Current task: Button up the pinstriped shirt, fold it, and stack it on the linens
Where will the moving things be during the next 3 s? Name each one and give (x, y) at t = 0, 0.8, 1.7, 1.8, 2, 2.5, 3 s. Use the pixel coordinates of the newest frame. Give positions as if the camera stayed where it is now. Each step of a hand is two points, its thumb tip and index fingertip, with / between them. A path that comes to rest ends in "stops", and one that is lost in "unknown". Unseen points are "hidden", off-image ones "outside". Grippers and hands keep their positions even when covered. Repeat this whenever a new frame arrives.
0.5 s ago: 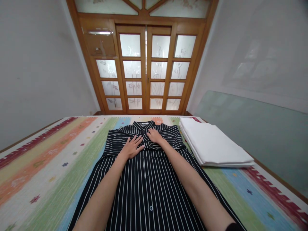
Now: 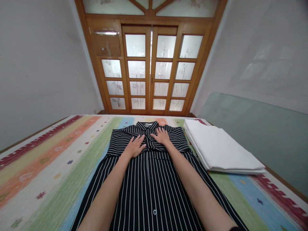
left hand: (145, 145)/(145, 137) (146, 145)/(145, 138) (144, 144)/(140, 135) (142, 144)/(138, 137) (139, 152)/(137, 143) (143, 186)/(142, 167) (148, 217)/(150, 186)
right hand: (151, 133)/(157, 128) (151, 132)/(154, 128) (149, 143)/(152, 135) (151, 145)/(154, 137) (160, 153)/(160, 144) (172, 203)/(164, 179) unknown

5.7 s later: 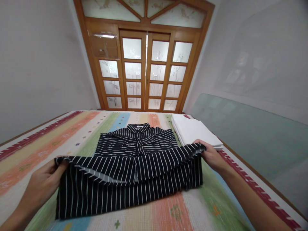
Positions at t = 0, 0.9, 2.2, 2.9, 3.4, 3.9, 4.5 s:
black pinstriped shirt: (135, 170) (136, 157) (138, 158) (138, 157) (137, 159) stops
left hand: (73, 154)/(71, 163) (104, 135)/(103, 138) (119, 142)/(119, 137) (126, 136)/(130, 132) (126, 134)/(131, 132) (132, 134)/(133, 132) (119, 132)/(117, 130)
right hand: (193, 147)/(194, 150) (171, 134)/(170, 134) (162, 136)/(160, 133) (150, 134)/(149, 127) (148, 133)/(147, 130) (148, 130)/(148, 133) (150, 131)/(149, 129)

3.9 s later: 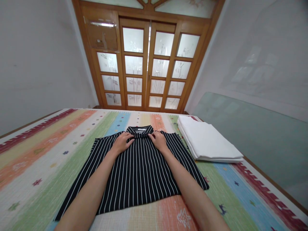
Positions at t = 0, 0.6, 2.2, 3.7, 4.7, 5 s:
black pinstriped shirt: (138, 168) (137, 168) (138, 165) stops
left hand: (133, 139)/(134, 137) (117, 136)/(115, 134) (106, 138)/(101, 138) (130, 141)/(132, 139) (108, 144)/(107, 139) (136, 159)/(135, 150)
right hand: (151, 135)/(151, 137) (154, 136)/(152, 133) (175, 134)/(174, 133) (152, 136)/(150, 134) (165, 139)/(167, 134) (144, 167)/(143, 155)

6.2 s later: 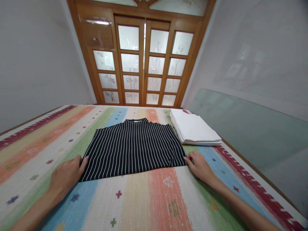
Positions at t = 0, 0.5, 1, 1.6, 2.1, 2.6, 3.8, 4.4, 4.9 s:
black pinstriped shirt: (133, 148) (134, 148) (134, 148) (134, 148) (134, 148) (129, 149) (129, 153) stops
left hand: (87, 159)/(79, 164) (84, 156)/(79, 162) (121, 149)/(118, 142) (115, 148)/(113, 141) (154, 169)/(154, 154) (144, 167)/(146, 151) (127, 161)/(128, 148) (140, 194)/(143, 185) (159, 179)/(158, 182)
right hand: (185, 156)/(189, 162) (187, 156)/(191, 161) (156, 149)/(154, 143) (162, 150)/(162, 141) (136, 131)/(138, 125) (133, 127)/(137, 120) (149, 132)/(154, 130) (151, 131)/(155, 135) (151, 132)/(155, 135)

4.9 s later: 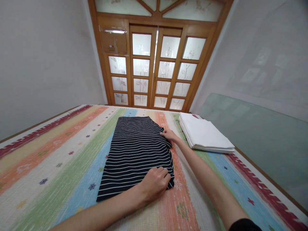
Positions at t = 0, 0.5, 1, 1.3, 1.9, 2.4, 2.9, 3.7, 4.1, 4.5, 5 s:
black pinstriped shirt: (139, 153) (139, 152) (139, 152) (139, 152) (139, 152) (139, 153) (139, 153) (140, 145) (143, 130) (146, 129) (147, 155)
left hand: (167, 180)/(166, 183) (170, 187)/(167, 188) (153, 175)/(154, 163) (153, 187)/(156, 165) (129, 145)/(127, 138) (117, 136)/(112, 132) (124, 137)/(123, 132) (122, 128)/(120, 126) (118, 115)/(117, 113) (114, 108)/(113, 108) (127, 119)/(123, 121)
right hand: (160, 134)/(163, 137) (163, 135)/(164, 137) (149, 133)/(149, 130) (149, 134)/(150, 129) (148, 141)/(147, 134) (162, 135)/(164, 129) (159, 135)/(160, 128) (162, 127)/(162, 121) (170, 113)/(170, 110) (183, 108)/(183, 106) (179, 124)/(180, 123)

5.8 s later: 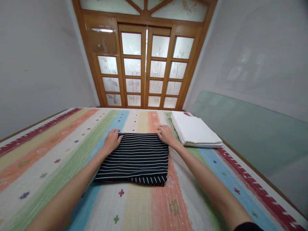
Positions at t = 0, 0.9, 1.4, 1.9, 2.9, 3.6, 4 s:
left hand: (123, 136)/(122, 134) (131, 151)/(132, 143) (121, 145)/(120, 139) (117, 174)/(119, 159) (131, 142)/(130, 135) (128, 174)/(132, 155) (111, 157)/(107, 148)
right hand: (157, 134)/(155, 132) (140, 168)/(137, 153) (139, 191)/(131, 175) (140, 165)/(138, 154) (134, 180)/(128, 165) (145, 180)/(143, 163) (152, 189)/(147, 169)

